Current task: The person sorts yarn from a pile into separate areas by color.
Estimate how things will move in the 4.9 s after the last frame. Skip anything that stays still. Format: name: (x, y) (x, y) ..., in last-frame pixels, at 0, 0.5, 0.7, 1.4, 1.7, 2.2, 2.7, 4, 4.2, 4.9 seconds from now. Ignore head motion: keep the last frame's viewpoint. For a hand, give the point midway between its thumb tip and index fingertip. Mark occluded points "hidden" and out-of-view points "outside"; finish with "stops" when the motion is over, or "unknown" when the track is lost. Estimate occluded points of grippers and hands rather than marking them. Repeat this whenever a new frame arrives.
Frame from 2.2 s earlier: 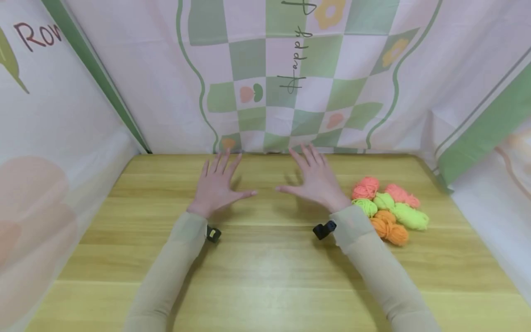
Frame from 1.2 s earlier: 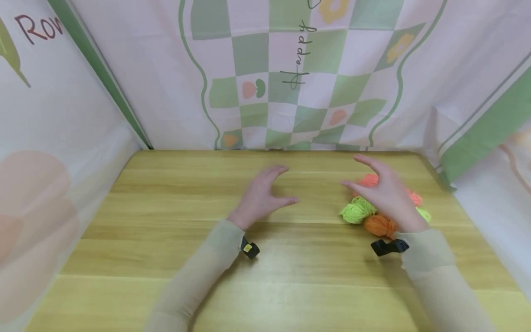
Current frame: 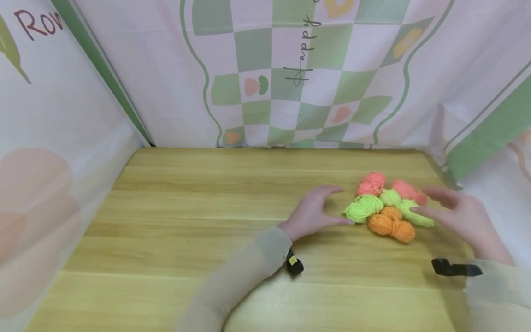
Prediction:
large neon green yarn bundle: (363, 208) (365, 208) (366, 208) (366, 207) (369, 202) (361, 191) (335, 171) (244, 135) (222, 137) (190, 160)
left hand: (359, 205) (375, 210) (376, 211) (372, 208) (372, 203) (364, 193) (339, 176) (250, 141) (229, 143) (198, 163)
right hand: (430, 198) (430, 210) (429, 212) stops

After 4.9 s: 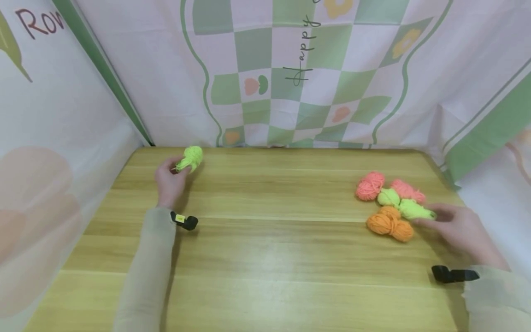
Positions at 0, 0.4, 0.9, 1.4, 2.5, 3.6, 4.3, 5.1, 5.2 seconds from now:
oblong neon green yarn bundle: (417, 210) (418, 208) (414, 194) (392, 183) (322, 197) (265, 210) (246, 178) (237, 158) (235, 159)
right hand: (429, 214) (432, 213) (430, 199) (409, 187) (337, 200) (280, 212) (263, 182) (252, 162) (250, 163)

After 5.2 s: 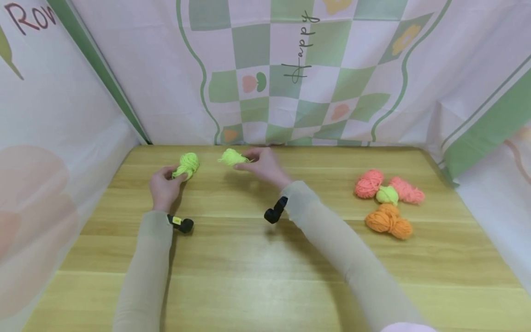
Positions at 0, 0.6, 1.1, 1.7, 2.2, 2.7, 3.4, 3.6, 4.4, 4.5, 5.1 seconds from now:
oblong neon green yarn bundle: (233, 158) (226, 168) (217, 170) (200, 172) stops
right hand: (248, 161) (241, 168) (233, 171) (215, 176) (221, 171) (231, 159) (274, 141) (294, 142) (348, 162) (354, 165) (389, 175)

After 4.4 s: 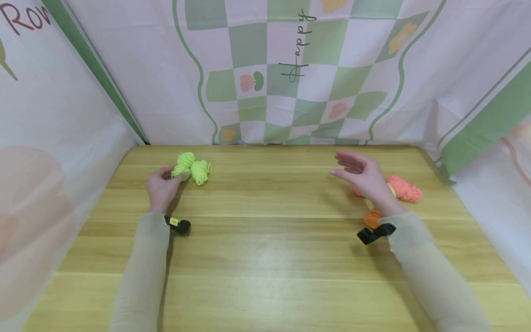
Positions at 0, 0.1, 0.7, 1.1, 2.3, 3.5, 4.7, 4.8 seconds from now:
small neon green yarn ball: (392, 191) (392, 191) (392, 191) (392, 191) (381, 192) (379, 193) (388, 186) (390, 183)
right hand: (345, 161) (351, 164) (387, 173) (400, 180) (392, 192) (389, 190) (401, 183) (402, 181)

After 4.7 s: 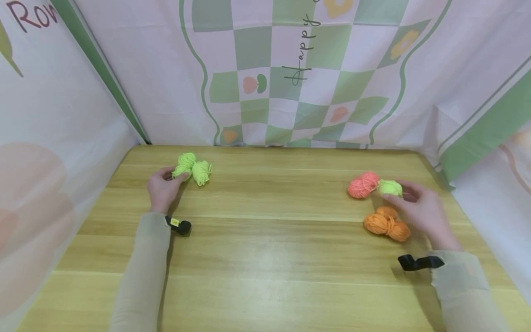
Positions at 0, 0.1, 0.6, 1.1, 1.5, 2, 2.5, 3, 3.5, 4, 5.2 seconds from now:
small neon green yarn ball: (390, 189) (392, 186) (397, 178) (389, 174) (354, 178) (308, 195) (281, 208) (264, 216) (248, 220) (236, 218) (213, 204)
right hand: (401, 187) (402, 185) (410, 177) (402, 174) (365, 178) (317, 195) (291, 209) (273, 216) (258, 221) (245, 220) (222, 204)

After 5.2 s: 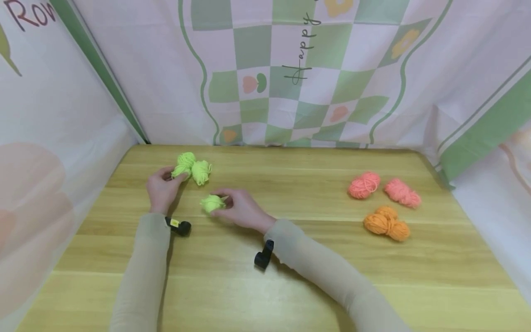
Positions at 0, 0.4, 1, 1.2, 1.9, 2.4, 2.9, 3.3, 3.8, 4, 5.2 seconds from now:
small neon green yarn ball: (212, 204) (206, 195) (200, 190) (196, 187) stops
left hand: (192, 170) (193, 170) (193, 171) (193, 171) (193, 169) (188, 163) (198, 159) (213, 158) (253, 169) (276, 178) (356, 191)
right hand: (222, 204) (215, 197) (209, 191) (210, 187) (212, 184) (222, 177) (245, 163) (274, 155) (330, 148) (357, 150) (423, 184)

